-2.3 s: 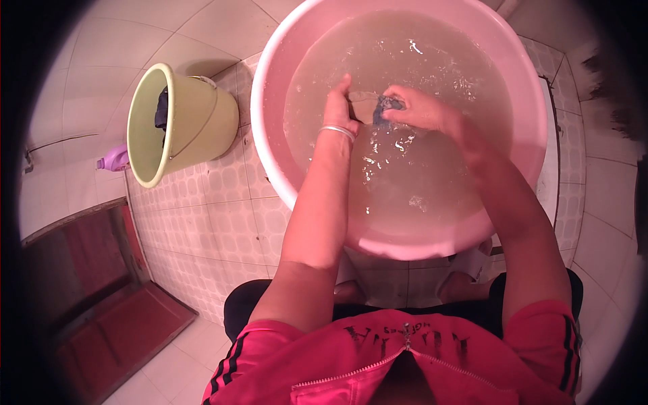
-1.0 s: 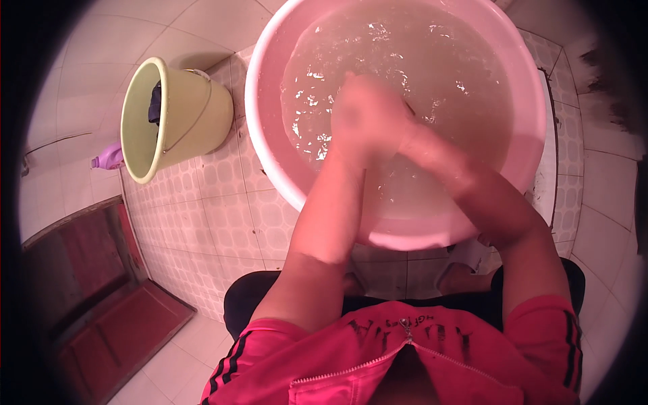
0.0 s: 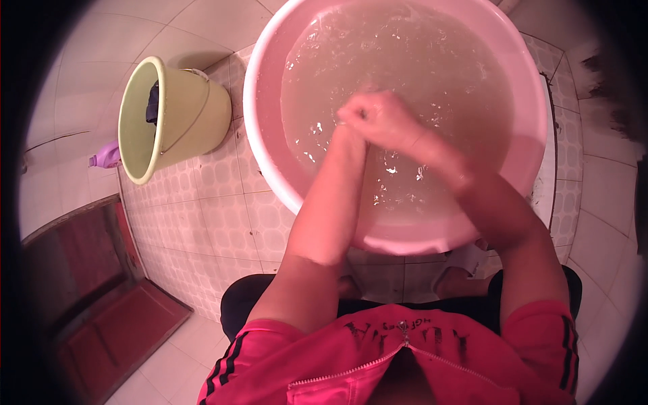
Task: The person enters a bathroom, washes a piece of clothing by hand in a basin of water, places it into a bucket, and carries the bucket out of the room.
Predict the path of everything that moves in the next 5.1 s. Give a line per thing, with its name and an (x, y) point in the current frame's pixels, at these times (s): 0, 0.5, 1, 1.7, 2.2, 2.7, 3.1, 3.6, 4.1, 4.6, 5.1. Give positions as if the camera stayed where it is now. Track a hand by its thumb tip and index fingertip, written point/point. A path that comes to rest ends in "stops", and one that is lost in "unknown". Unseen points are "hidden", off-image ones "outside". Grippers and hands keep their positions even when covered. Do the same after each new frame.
beige and blue sock: hidden (397, 104) (397, 98) (394, 96) (394, 94) (412, 116) (396, 111) (423, 112) (397, 100) (390, 88) (404, 125)
left hand: (377, 89)/(386, 89) (381, 60)/(383, 71) (375, 72)/(377, 75) (376, 69)/(381, 64) (366, 71)/(377, 60) (382, 74)/(400, 77) (370, 72)/(387, 70) (352, 74)/(372, 76) (365, 66)/(392, 75) (353, 67)/(363, 68) (399, 77)/(405, 81)
right hand: (357, 103)/(364, 103) (395, 71)/(403, 76) (397, 78)/(400, 82) (391, 77)/(391, 79) (398, 75)/(396, 76) (396, 76)/(399, 86) (378, 75)/(385, 74) (372, 85)/(371, 83) (398, 71)/(404, 77) (396, 92)/(395, 77) (381, 78)/(387, 84)

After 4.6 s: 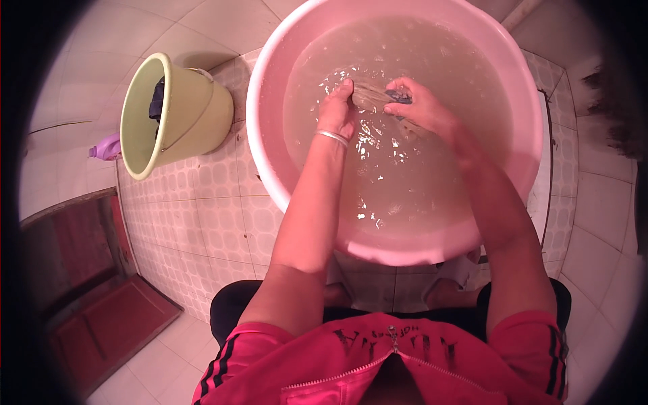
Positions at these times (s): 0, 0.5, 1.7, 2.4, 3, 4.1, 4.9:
beige and blue sock: (383, 101) (395, 138) (339, 125) (400, 90) (405, 84) (412, 106) (390, 87)
left hand: (347, 79)/(358, 81) (392, 91)/(398, 94) (333, 106)/(340, 103) (353, 84)/(367, 86) (360, 68)/(374, 68) (379, 85)/(393, 86) (379, 79)/(388, 80)
right hand: (388, 105)/(388, 91) (374, 91)/(380, 97) (329, 127)/(327, 122) (417, 95)/(408, 75) (397, 59)/(405, 64) (421, 79)/(421, 85) (392, 91)/(391, 99)

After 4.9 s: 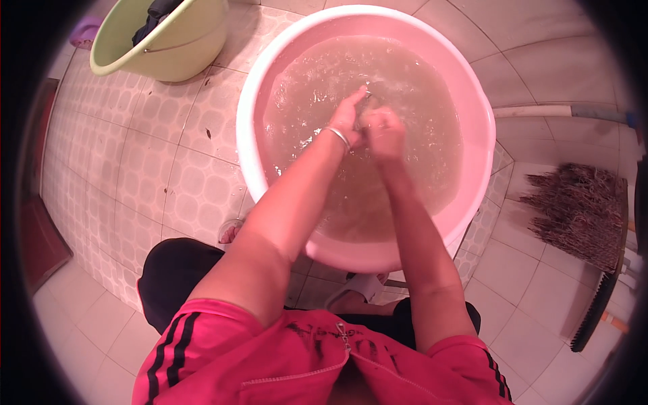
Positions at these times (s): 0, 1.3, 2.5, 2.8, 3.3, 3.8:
beige and blue sock: (369, 109) (373, 124) (363, 140) (367, 138) (359, 138) (364, 134)
left hand: (360, 97)/(367, 102) (368, 88)/(375, 92) (354, 112)/(358, 104) (358, 109)/(363, 105) (364, 102)/(364, 106) (362, 95)/(368, 108)
right hand: (371, 114)/(366, 120) (381, 117)/(381, 126) (384, 115)/(381, 116) (381, 115)/(377, 115) (373, 118)/(368, 115) (379, 121)/(377, 115)

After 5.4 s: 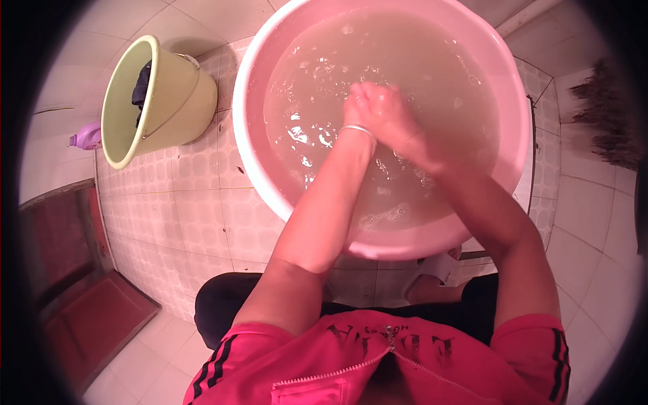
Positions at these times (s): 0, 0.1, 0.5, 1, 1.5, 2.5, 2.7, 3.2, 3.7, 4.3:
beige and blue sock: hidden (433, 135) (416, 131) (425, 110) (402, 105) (395, 107) (397, 102) (421, 120) (411, 123) (433, 118)
left hand: (373, 92)/(385, 89) (399, 95)/(411, 92) (387, 97)/(398, 99) (378, 83)/(390, 89) (396, 88)/(386, 93) (368, 78)/(377, 78) (365, 78)/(379, 78) (380, 83)/(394, 86) (393, 86)/(410, 91) (382, 86)/(398, 87)
right hand: (362, 91)/(366, 93) (405, 89)/(405, 94) (401, 86)/(403, 91) (376, 90)/(383, 97) (402, 80)/(399, 92) (398, 87)/(394, 92) (403, 76)/(399, 77) (371, 86)/(376, 94) (407, 84)/(408, 90) (374, 94)/(379, 96)

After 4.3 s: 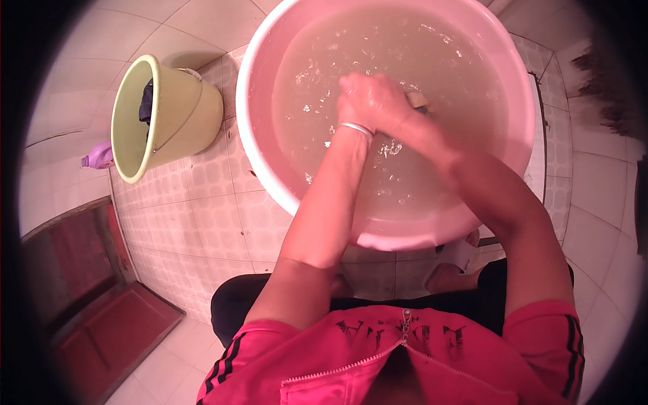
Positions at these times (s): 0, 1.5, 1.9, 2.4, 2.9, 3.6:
beige and blue sock: (417, 102) (373, 93) (373, 104) (414, 108) (385, 112) (375, 98)
left hand: (360, 79)/(377, 77) (351, 73)/(358, 73) (346, 81)/(362, 77) (359, 80)/(371, 76) (360, 83)/(368, 85) (332, 67)/(350, 77)
right hand: (351, 88)/(357, 90) (385, 89)/(383, 87) (364, 81)/(359, 80) (368, 79)/(377, 89) (365, 81)/(369, 80) (394, 94)/(393, 91)

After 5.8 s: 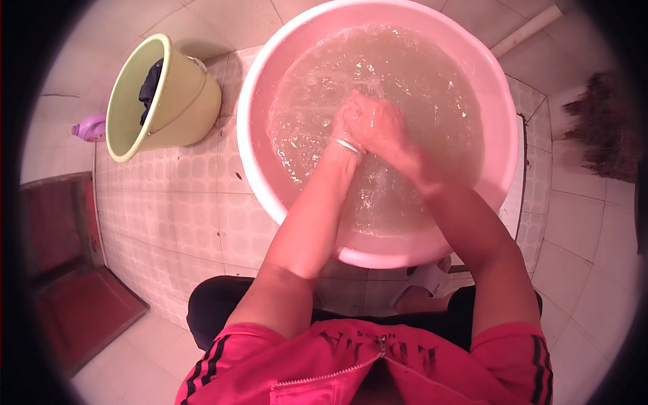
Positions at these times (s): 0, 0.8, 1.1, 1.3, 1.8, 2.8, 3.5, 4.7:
beige and blue sock: hidden (384, 103) (411, 123) (412, 137) (394, 117) (398, 129) (382, 101) (388, 119)
left hand: (375, 112)/(365, 110) (386, 78)/(403, 78) (415, 106)/(420, 105) (432, 142)/(431, 135) (400, 126)/(388, 108) (377, 95)/(394, 101) (378, 81)/(378, 82) (399, 124)/(394, 124)
right hand: (348, 112)/(360, 109) (387, 87)/(389, 80) (390, 93)/(383, 88) (388, 89)/(378, 90) (392, 99)/(396, 94) (390, 99)/(395, 102) (393, 99)/(397, 95) (420, 127)/(416, 101)

